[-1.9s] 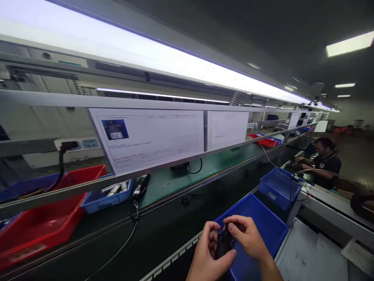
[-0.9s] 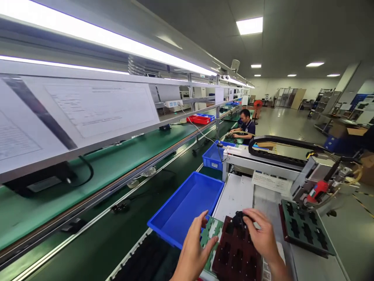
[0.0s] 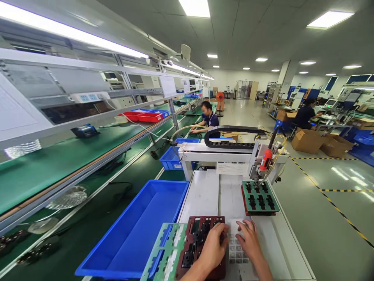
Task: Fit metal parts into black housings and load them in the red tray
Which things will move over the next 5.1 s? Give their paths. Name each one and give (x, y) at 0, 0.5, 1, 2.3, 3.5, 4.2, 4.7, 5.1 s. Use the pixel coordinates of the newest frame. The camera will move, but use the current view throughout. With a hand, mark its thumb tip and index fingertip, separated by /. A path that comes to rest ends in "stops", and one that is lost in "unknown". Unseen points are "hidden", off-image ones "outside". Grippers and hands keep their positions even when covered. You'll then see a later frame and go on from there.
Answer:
black plastic housing: (200, 237) (200, 237) (200, 237) (200, 237) (200, 237) (200, 237) (200, 237) (190, 249)
right hand: (237, 233)/(236, 222) (249, 231)/(252, 225) (248, 233)/(249, 228) (238, 229)/(235, 228) (243, 238)/(244, 225) (239, 239)/(237, 237) (237, 241)/(233, 240) (202, 239)/(198, 217)

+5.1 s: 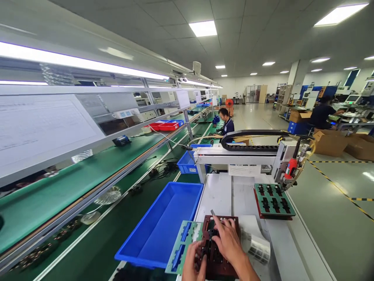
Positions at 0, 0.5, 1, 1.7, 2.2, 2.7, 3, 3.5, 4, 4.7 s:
black plastic housing: (207, 244) (211, 244) (221, 263) (227, 259) (257, 278) hidden hidden hidden hidden hidden
left hand: (207, 256)/(206, 246) (212, 258)/(206, 230) outside/(216, 250) (227, 276)/(222, 247) outside/(257, 274) (250, 256)/(248, 245) (248, 250)/(252, 244) (258, 244)/(257, 246) (256, 235)/(252, 244) (250, 232)/(244, 243)
right hand: (217, 236)/(213, 215) (215, 224)/(218, 208) (232, 260)/(236, 277) (228, 264)/(232, 280) outside/(260, 264) unknown

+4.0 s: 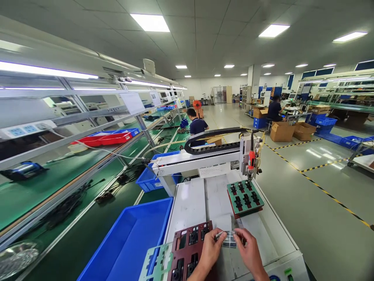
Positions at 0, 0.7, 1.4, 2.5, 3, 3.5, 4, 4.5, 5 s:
black plastic housing: (193, 237) (193, 237) (188, 242) (191, 259) (189, 260) (192, 256) (164, 278) outside outside
black plastic housing: (205, 232) (205, 232) (205, 232) (205, 232) (205, 232) (201, 231) (196, 230) (180, 260) (181, 269)
white sheet of label stickers: (226, 232) (220, 234) (206, 239) stops
left hand: (227, 231)/(225, 241) (221, 231)/(217, 244) (192, 244)/(194, 240) (191, 276)/(184, 252) (188, 275)/(183, 252) (187, 273)/(183, 255) (169, 273)/(165, 268) outside/(177, 249) outside/(175, 254)
right hand: (235, 235)/(233, 236) (230, 233)/(234, 217) (203, 230)/(206, 211) (199, 257)/(214, 222) (195, 259)/(212, 222) (186, 258)/(203, 221) (190, 227)/(200, 207) (188, 238)/(199, 213) (184, 261)/(199, 229)

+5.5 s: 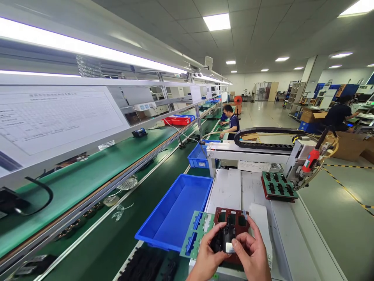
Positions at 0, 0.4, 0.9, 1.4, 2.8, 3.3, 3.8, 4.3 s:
black plastic housing: (229, 238) (229, 239) (229, 242) (220, 245) hidden hidden hidden hidden
black plastic housing: hidden hidden hidden (244, 241) (237, 247) (257, 264) hidden hidden
white sheet of label stickers: (261, 227) (261, 227) (261, 227) (261, 227) (261, 227) (261, 227) (261, 227) (274, 237)
left hand: (230, 253)/(224, 225) (229, 253)/(225, 225) (228, 254)/(226, 229) (216, 247)/(219, 241) (240, 257)/(235, 232) (258, 280)/(254, 250) outside (279, 274)/(286, 270)
right hand: (236, 236)/(247, 217) (236, 238)/(248, 219) (233, 245)/(245, 220) (250, 231)/(258, 222) (242, 251)/(241, 263) (264, 275)/(269, 254) unknown

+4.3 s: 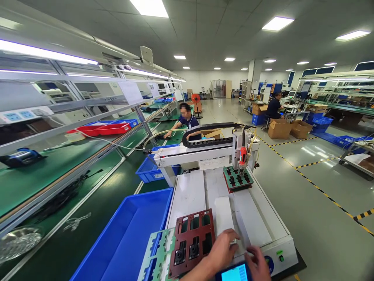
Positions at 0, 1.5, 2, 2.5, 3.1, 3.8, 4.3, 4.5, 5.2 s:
black plastic housing: (194, 250) (194, 250) (188, 250) (182, 249) (195, 257) (193, 254) (191, 251) (190, 250) (145, 276)
white sheet of label stickers: (226, 222) (215, 222) (209, 225) (187, 236) stops
left hand: (238, 250)/(243, 243) (221, 219)/(221, 224) (215, 215)/(215, 223) (173, 242)/(176, 238) (191, 272)/(199, 245) (195, 271)/(185, 247) (195, 266)/(186, 245) (195, 271)/(184, 246) (153, 275)/(145, 267)
right hand: (240, 247)/(242, 244) (229, 222)/(230, 209) (223, 230)/(219, 222) (191, 251)/(193, 226) (204, 229)/(215, 207) (199, 250)/(209, 222) (195, 248)/(209, 220) (194, 254)/(205, 226) (181, 257)/(182, 233)

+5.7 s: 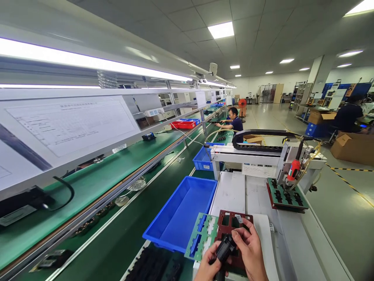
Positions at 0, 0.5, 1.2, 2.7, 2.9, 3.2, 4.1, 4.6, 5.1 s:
black plastic housing: (219, 272) (221, 254) (221, 256) hidden hidden hidden hidden hidden hidden
black plastic housing: (226, 247) (234, 251) (234, 251) hidden hidden hidden hidden hidden hidden
dark red slotted tray: (234, 238) (234, 238) (234, 238) (234, 238) (234, 238) (234, 238) (238, 231) (237, 230) (231, 229)
left hand: (222, 259)/(228, 250) (233, 264)/(229, 238) (236, 264)/(232, 239) outside outside outside (227, 238)/(237, 216) (216, 241)/(227, 214) (220, 225)/(227, 214)
right hand: (236, 230)/(241, 220) (243, 251)/(241, 263) (235, 255)/(236, 265) unknown

